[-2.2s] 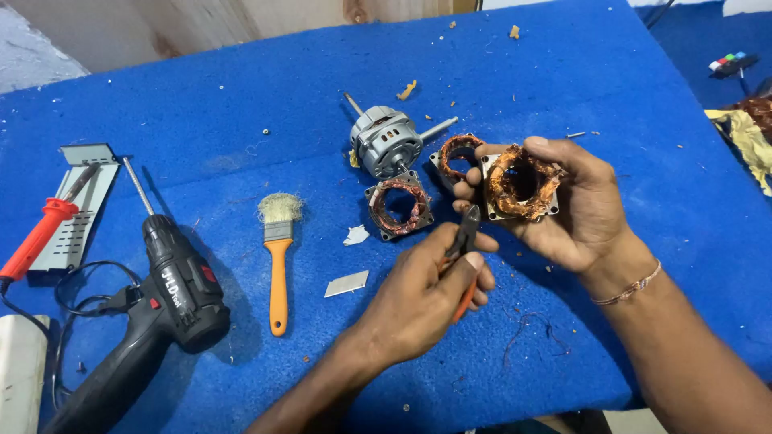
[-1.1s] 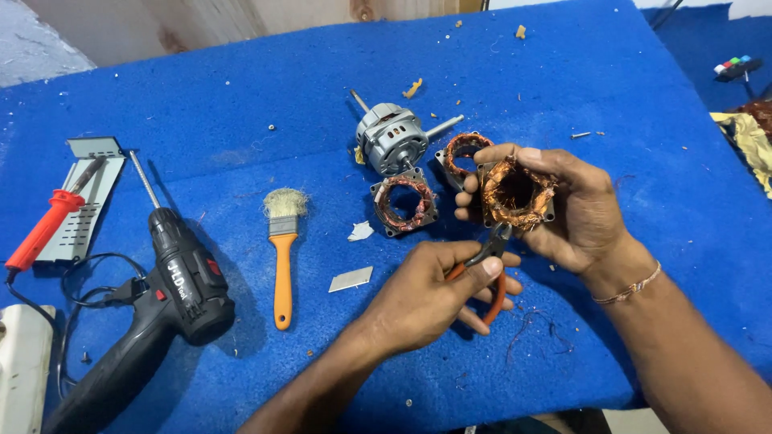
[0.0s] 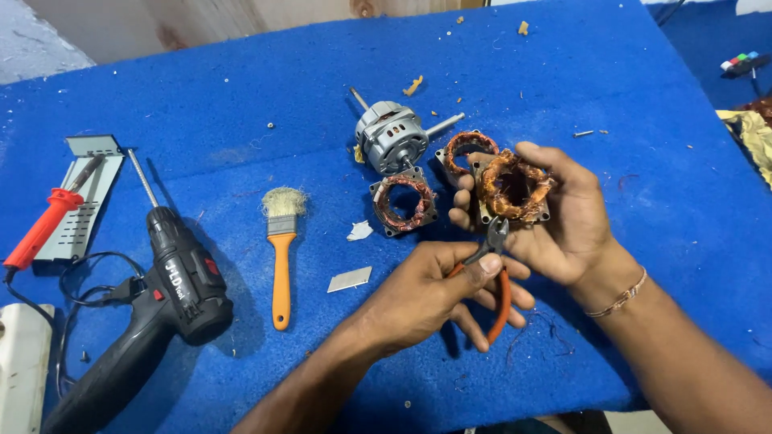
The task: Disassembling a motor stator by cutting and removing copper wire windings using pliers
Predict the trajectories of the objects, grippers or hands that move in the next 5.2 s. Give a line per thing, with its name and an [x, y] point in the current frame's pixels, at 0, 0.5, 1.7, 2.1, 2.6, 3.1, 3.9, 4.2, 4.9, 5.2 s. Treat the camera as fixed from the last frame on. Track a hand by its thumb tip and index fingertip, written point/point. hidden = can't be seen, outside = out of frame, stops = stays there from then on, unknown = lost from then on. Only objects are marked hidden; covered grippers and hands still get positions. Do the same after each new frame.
square stator with frayed copper windings: [513, 189] [509, 189] [498, 200] [525, 185] [528, 196] [517, 207] [520, 202] [520, 202] [520, 204] [519, 210]
orange-handled cutting pliers: [490, 254] [484, 254] [496, 256] [485, 255] [485, 257] [478, 255] [473, 246] [467, 239] [456, 231] [481, 250]
left hand: [500, 259]/[525, 279] [495, 256]/[520, 273] [512, 260]/[512, 293] [505, 259]/[523, 273] [497, 258]/[516, 275] [491, 253]/[508, 273] [483, 246]/[514, 264] [479, 239]/[504, 253] [473, 232]/[473, 257] [491, 252]/[524, 263]
right hand: [521, 147]/[474, 163] [519, 155]/[472, 161] [498, 165]/[456, 177] [539, 149]/[498, 148] [530, 194]/[509, 157] [502, 211]/[492, 174] [533, 175]/[496, 160] [532, 176]/[496, 159] [540, 145]/[493, 165] [533, 158]/[492, 176]

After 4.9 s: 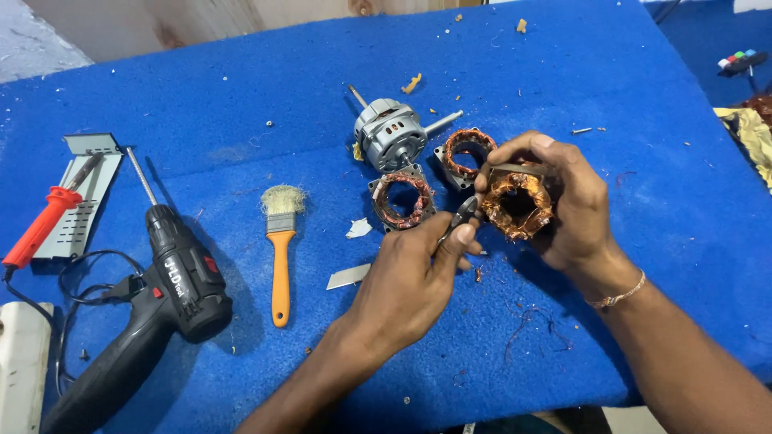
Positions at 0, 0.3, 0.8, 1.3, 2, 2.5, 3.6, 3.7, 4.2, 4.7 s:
square stator with frayed copper windings: [519, 199] [518, 205] [516, 207] [523, 217] [506, 231] [512, 223] [515, 231] [517, 232] [512, 232] [506, 232]
orange-handled cutting pliers: [455, 227] [480, 245] [485, 251] [481, 263] [470, 267] [476, 264] [480, 280] [481, 281] [474, 272] [470, 272]
left hand: [472, 227]/[472, 252] [490, 246]/[523, 258] [497, 261]/[522, 260] [485, 274]/[512, 280] [483, 272]/[494, 294] [493, 262]/[512, 282] [531, 286]/[504, 321] [540, 291]/[496, 313] [530, 270]/[484, 307] [523, 275]/[477, 300]
right hand: [539, 140]/[492, 160] [532, 153]/[491, 171] [530, 160]/[493, 173] [528, 177]/[494, 194] [499, 195]/[474, 214] [508, 183]/[483, 201] [512, 188]/[483, 212] [514, 190]/[484, 214] [517, 189]/[480, 208] [523, 190]/[485, 203]

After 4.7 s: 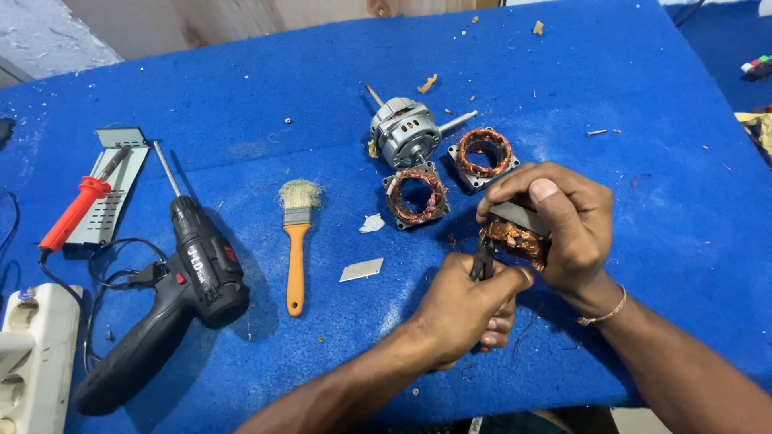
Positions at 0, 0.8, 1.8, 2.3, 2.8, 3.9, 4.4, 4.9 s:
square stator with frayed copper windings: [517, 229] [527, 211] [523, 213] [529, 220] [557, 259] [533, 224] [533, 207] [549, 215]
orange-handled cutting pliers: [481, 268] [483, 253] [481, 253] [486, 264] [520, 312] [486, 269] [470, 247] [473, 240]
left hand: [534, 272]/[488, 295] [504, 290]/[511, 267] [516, 244]/[493, 289] [529, 258]/[487, 296] [563, 321]/[509, 340] [525, 272]/[492, 307] [498, 252]/[495, 279] [504, 245]/[518, 258]
right hand: [536, 188]/[498, 200] [540, 168]/[505, 173] [532, 179]/[503, 178] [532, 183]/[501, 192] [525, 237]/[515, 267] [501, 176]/[487, 207] [519, 158]/[495, 179] [515, 180]/[488, 202]

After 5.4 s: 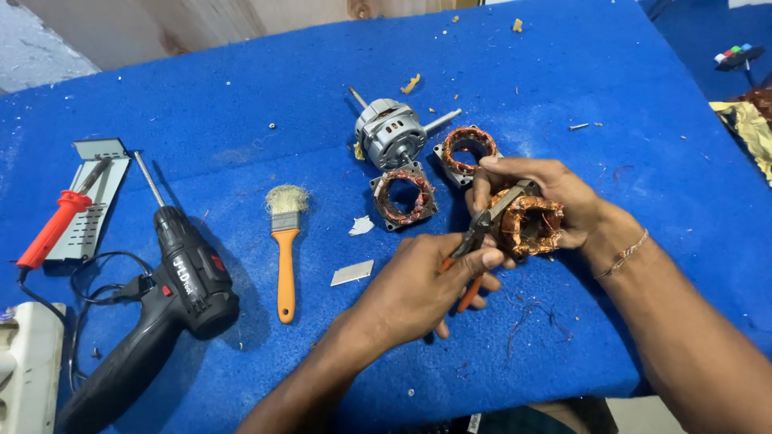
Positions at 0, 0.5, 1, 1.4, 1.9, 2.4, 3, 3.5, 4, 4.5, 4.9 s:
square stator with frayed copper windings: [525, 219] [525, 223] [523, 229] [520, 236] [519, 236] [522, 229] [509, 221] [500, 219] [498, 221] [526, 195] [534, 209]
orange-handled cutting pliers: [467, 246] [478, 266] [480, 273] [476, 274] [473, 277] [475, 273] [444, 236] [434, 229] [465, 256] [450, 237] [481, 258]
left hand: [498, 253]/[499, 263] [506, 274]/[497, 295] [502, 285]/[493, 309] [500, 287]/[488, 322] [511, 280]/[495, 313] [515, 273]/[465, 307] [488, 242]/[469, 239] [479, 235]/[473, 232] [483, 243]/[478, 239] [490, 240]/[491, 237] [515, 270]/[531, 271]
right hand: [488, 160]/[474, 204] [484, 163]/[480, 201] [481, 171]/[478, 222] [473, 181]/[474, 226] [476, 183]/[476, 225] [481, 176]/[480, 214] [484, 164]/[474, 195] [487, 167]/[473, 195] [499, 170]/[475, 188] [517, 138]/[495, 161] [517, 146]/[506, 180]

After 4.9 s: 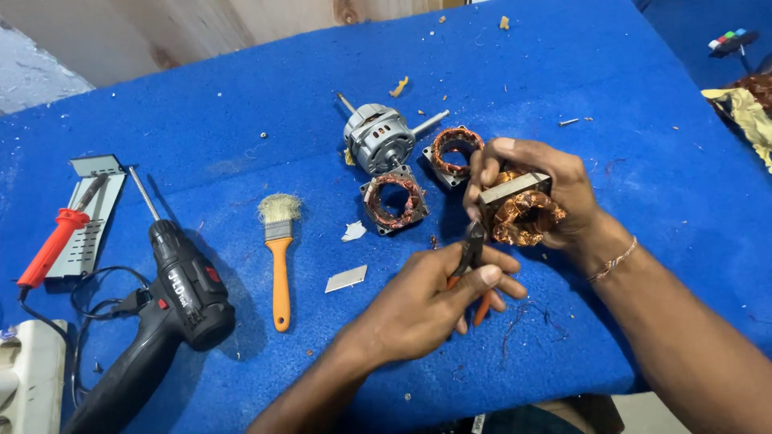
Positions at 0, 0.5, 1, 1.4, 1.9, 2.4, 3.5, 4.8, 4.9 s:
square stator with frayed copper windings: [520, 209] [517, 206] [513, 212] [507, 215] [496, 216] [499, 213] [525, 205] [510, 234] [508, 231]
orange-handled cutting pliers: [469, 259] [490, 267] [489, 268] [481, 265] [468, 261] [466, 258] [475, 261] [473, 284] [473, 279]
left hand: [502, 271]/[519, 271] [511, 272]/[556, 280] [515, 274]/[553, 279] [502, 263]/[530, 306] [487, 249]/[500, 291] [497, 249]/[493, 284] [504, 290]/[502, 287] [487, 298]/[514, 292] [487, 288]/[516, 284]
right hand: [501, 146]/[491, 180] [518, 141]/[498, 173] [514, 147]/[495, 179] [502, 155]/[489, 186] [489, 159]/[480, 182] [495, 156]/[484, 180] [513, 142]/[497, 175] [492, 182]/[487, 217] [494, 179]/[485, 210]

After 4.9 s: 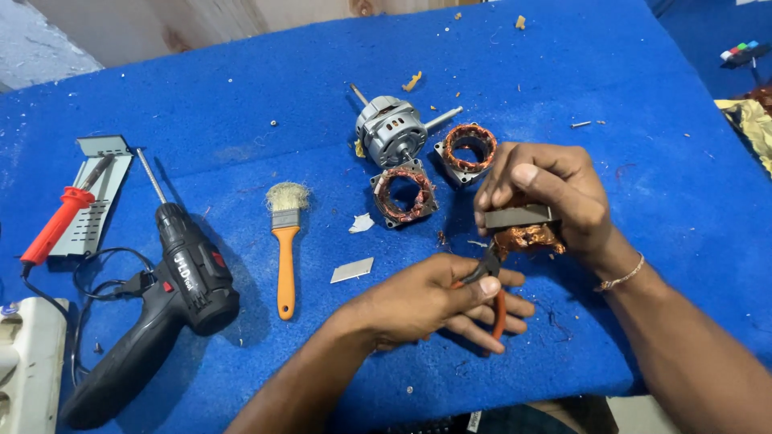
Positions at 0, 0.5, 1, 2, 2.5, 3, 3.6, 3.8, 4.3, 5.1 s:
square stator with frayed copper windings: [525, 227] [529, 221] [517, 230] [519, 236] [536, 258] [547, 290] [506, 219] [511, 212] [530, 191] [510, 193]
orange-handled cutting pliers: [484, 275] [493, 268] [486, 280] [488, 287] [503, 310] [512, 339] [472, 265] [471, 256] [448, 241] [446, 235]
left hand: [500, 283]/[524, 282] [520, 278]/[552, 275] [547, 284]/[493, 309] [549, 299]/[486, 313] [564, 335]/[496, 334] [565, 394]/[493, 380] [516, 265]/[476, 302] [510, 254]/[476, 296] [490, 238]/[460, 270] [476, 228]/[490, 255]
right hand: [514, 174]/[501, 206] [528, 165]/[513, 193] [510, 176]/[494, 209] [497, 196]/[475, 232] [503, 229]/[498, 270] [497, 271]/[506, 321] [500, 170]/[468, 208] [513, 157]/[474, 193] [518, 135]/[483, 167] [518, 134]/[477, 164]

